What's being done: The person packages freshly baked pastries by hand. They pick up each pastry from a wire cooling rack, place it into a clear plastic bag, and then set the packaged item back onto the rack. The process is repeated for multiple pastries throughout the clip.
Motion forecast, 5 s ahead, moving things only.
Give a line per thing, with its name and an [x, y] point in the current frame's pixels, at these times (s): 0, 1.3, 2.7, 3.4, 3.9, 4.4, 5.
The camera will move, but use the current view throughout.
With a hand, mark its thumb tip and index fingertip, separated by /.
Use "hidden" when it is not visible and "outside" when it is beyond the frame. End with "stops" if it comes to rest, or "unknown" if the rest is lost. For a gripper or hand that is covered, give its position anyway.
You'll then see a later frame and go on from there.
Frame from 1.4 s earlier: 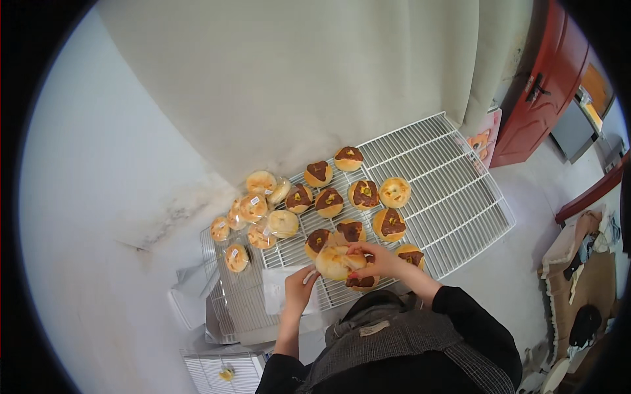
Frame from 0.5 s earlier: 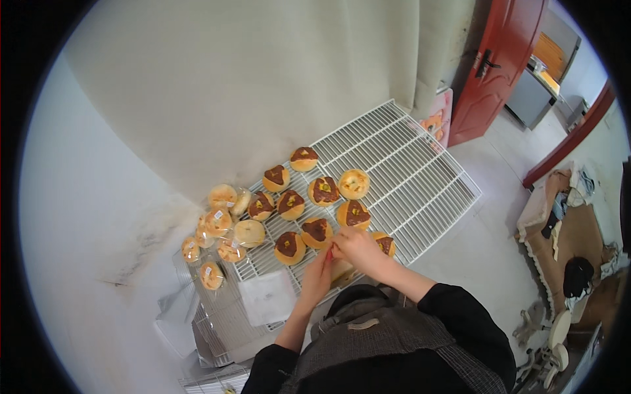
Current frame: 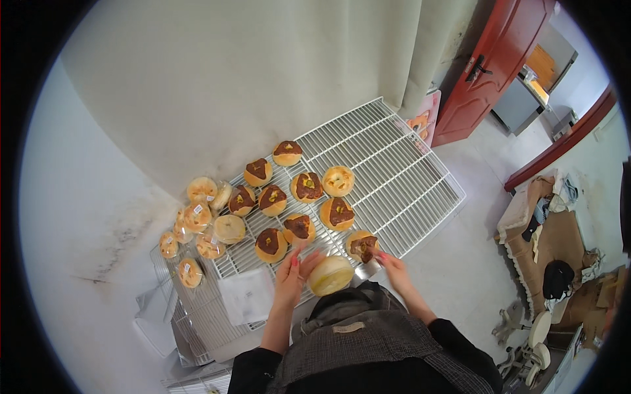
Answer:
golden round pastry: [330, 276] [319, 276] [209, 261] stops
golden round pastry: [338, 181] [338, 181] [338, 181] [366, 190] [306, 259] [317, 263] [338, 274]
clear plastic bag: [330, 274] [319, 278] [209, 261] stops
clear plastic bag: hidden hidden hidden [274, 278] [297, 275] [317, 263] [336, 273]
left hand: [293, 258]/[304, 246] [286, 292]/[299, 292] [271, 313]/[258, 301] [256, 280]/[263, 276] [284, 273]/[280, 269] [313, 279]/[300, 255] [329, 255]/[332, 243]
right hand: [381, 264]/[376, 257] [336, 262]/[337, 265] [448, 247]/[448, 244] [365, 207]/[369, 189] [326, 279]/[312, 255] [325, 263]/[323, 244] [339, 251]/[338, 240]

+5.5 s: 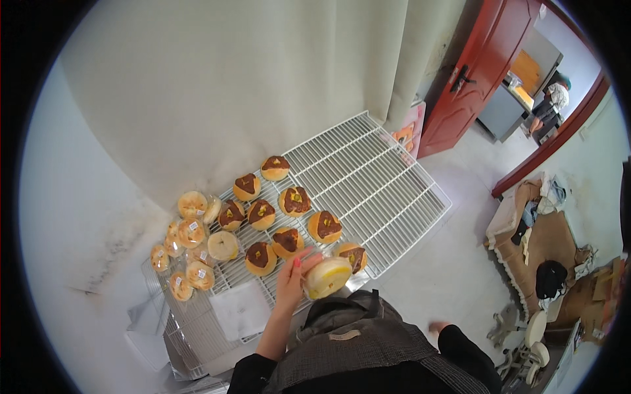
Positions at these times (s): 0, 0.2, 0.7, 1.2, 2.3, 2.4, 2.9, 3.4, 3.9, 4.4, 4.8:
golden round pastry: [328, 277] [325, 277] [309, 291] [315, 296] [273, 300] [220, 272] [210, 239] stops
clear plastic bag: [326, 275] [325, 275] [306, 289] [312, 297] [271, 300] [218, 272] [202, 241] stops
left hand: [295, 260]/[307, 250] [285, 263]/[295, 250] [266, 297]/[278, 287] [280, 312]/[296, 310] [260, 294]/[247, 296] [226, 284]/[212, 282] [255, 338]/[248, 341] [239, 322]/[226, 327] [246, 322]/[230, 322] [249, 326]/[235, 324] [250, 328]/[234, 326]
right hand: [423, 318]/[426, 318] [369, 262]/[359, 259] [325, 272]/[320, 272] [333, 274]/[334, 281] [326, 263]/[323, 254] [328, 264]/[325, 255] [305, 280]/[295, 273] [271, 302]/[263, 282] [266, 289]/[274, 268] [271, 295]/[275, 279] [258, 308]/[257, 300]

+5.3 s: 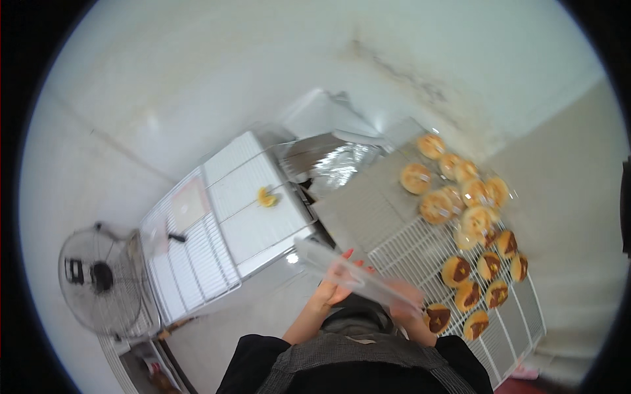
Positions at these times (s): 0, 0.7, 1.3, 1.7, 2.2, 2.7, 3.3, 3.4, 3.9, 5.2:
stack of clear plastic bags: [357, 278] [191, 268] [191, 210] [190, 208] [191, 206] [191, 206] [191, 206] [191, 206] [191, 206] hidden
stack of clear plastic bags: [155, 239] [155, 239] [155, 239] [155, 239] [155, 239] [156, 240] [150, 247] [145, 249] [218, 245] [404, 245]
left hand: [331, 278]/[347, 256] [190, 276]/[191, 267] [187, 231]/[182, 228] [187, 230]/[178, 226] [163, 263]/[165, 268] [175, 254]/[162, 255] [171, 255]/[160, 259] [167, 257]/[157, 264] [211, 251]/[216, 244] [405, 250]/[405, 247]
right hand: [376, 296]/[383, 278] [226, 258]/[223, 253] [216, 200]/[218, 203] [216, 195]/[216, 183] [165, 223]/[166, 212] [163, 226]/[170, 214] [161, 244]/[156, 238] [157, 244]/[152, 239] [235, 265]/[242, 252] [433, 316]/[446, 312]

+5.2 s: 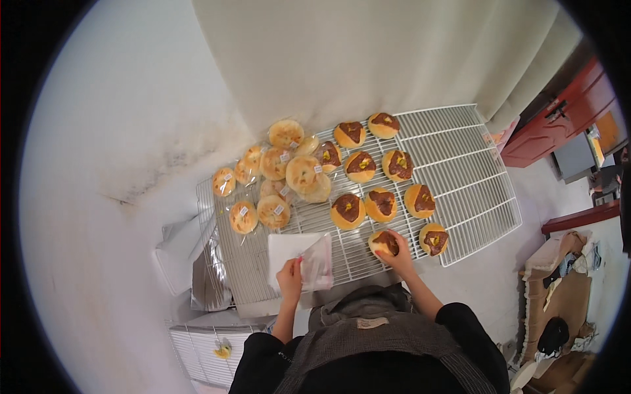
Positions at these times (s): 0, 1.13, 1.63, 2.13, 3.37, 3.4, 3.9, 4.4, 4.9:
chocolate-topped pastry: [385, 243] [380, 271] [378, 286] [383, 276] [364, 272] [365, 273] [362, 259] [401, 231] [431, 137]
clear plastic bag: [314, 260] [368, 256] [370, 270] [376, 269] [361, 272] [362, 274] [361, 259] [401, 232] [431, 137]
left hand: [301, 261]/[300, 257] [367, 276]/[364, 245] [365, 253]/[370, 238] [366, 247]/[378, 236] [330, 276]/[337, 275] [330, 278]/[338, 278] [338, 244]/[337, 237] [349, 269]/[340, 254] [310, 269]/[311, 269]
right hand: [384, 252]/[387, 234] [377, 262]/[382, 243] [375, 255]/[379, 241] [436, 332]/[444, 323] [387, 267]/[384, 269] [385, 270]/[384, 272] [382, 245]/[383, 240] [411, 231]/[405, 216] [412, 214]/[423, 192]

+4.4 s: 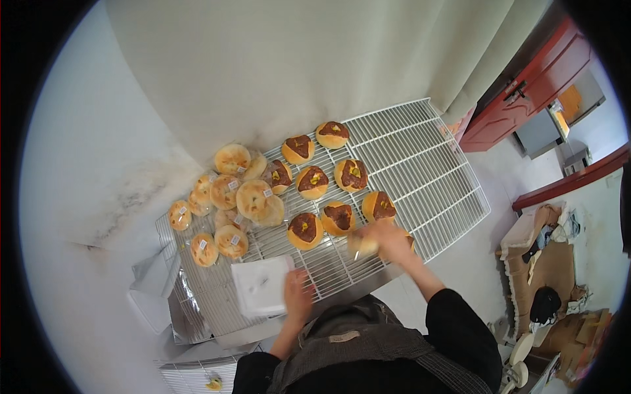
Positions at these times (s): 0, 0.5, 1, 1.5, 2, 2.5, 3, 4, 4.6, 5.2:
chocolate-topped pastry: [363, 242] [383, 139] stops
chocolate-topped pastry: [379, 207] [377, 205] [327, 269] [325, 280] [337, 297] [348, 289] [339, 283] [348, 273] [363, 118] [363, 118]
chocolate-topped pastry: [351, 174] [351, 174] [351, 174] [351, 174] [351, 174] [351, 174] [351, 174] [351, 174] [349, 175] [358, 271]
clear plastic bag: [363, 243] [383, 139] stops
clear plastic bag: hidden [285, 282] [287, 272] [317, 275] [333, 286] [344, 282] [338, 282] [348, 271] [363, 118] [363, 118]
left hand: [316, 289]/[304, 276] [278, 294]/[279, 294] [279, 272]/[283, 271] [315, 296]/[305, 274] [325, 272]/[328, 255] [327, 271]/[338, 259] [305, 294]/[311, 291] [345, 284]/[335, 277] [279, 302]/[273, 295] [282, 261]/[291, 259]
right hand: [373, 242]/[364, 229] [373, 221]/[380, 198] [350, 275]/[338, 252] [329, 280]/[319, 263] [336, 274]/[335, 261] [411, 329]/[414, 321] [366, 279]/[361, 280] [355, 276]/[343, 260] [341, 191]/[345, 171] [381, 281]/[367, 255]

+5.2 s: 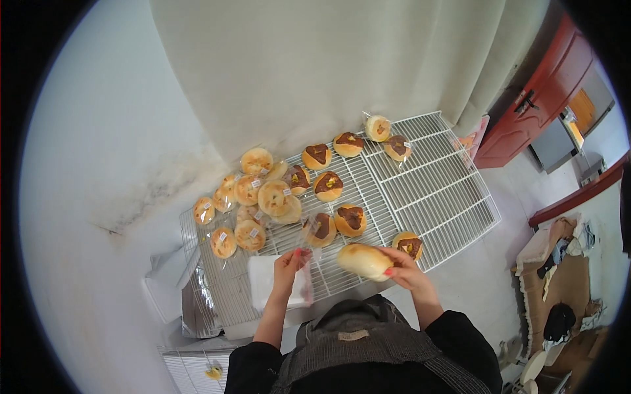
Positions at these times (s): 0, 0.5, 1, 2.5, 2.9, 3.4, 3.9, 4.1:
chocolate-topped pastry: [365, 261] [335, 249] [343, 275] [351, 279] [349, 282] [348, 269] [363, 151] [363, 151]
clear plastic bag: [314, 241] [310, 268] [341, 274] [351, 279] [348, 284] [348, 268] [363, 151] [363, 151]
left hand: [297, 251]/[305, 251] [307, 268]/[303, 257] [331, 280]/[330, 257] [318, 286]/[326, 287] [318, 285]/[328, 286] [340, 265]/[331, 258] [296, 294]/[288, 279] [293, 296]/[288, 285]
right hand: [386, 271]/[374, 247] [351, 267]/[342, 238] [341, 272]/[352, 259] [377, 274]/[374, 274] [374, 278]/[375, 274] [360, 256]/[360, 243] [395, 239]/[398, 212] [394, 259]/[404, 236]

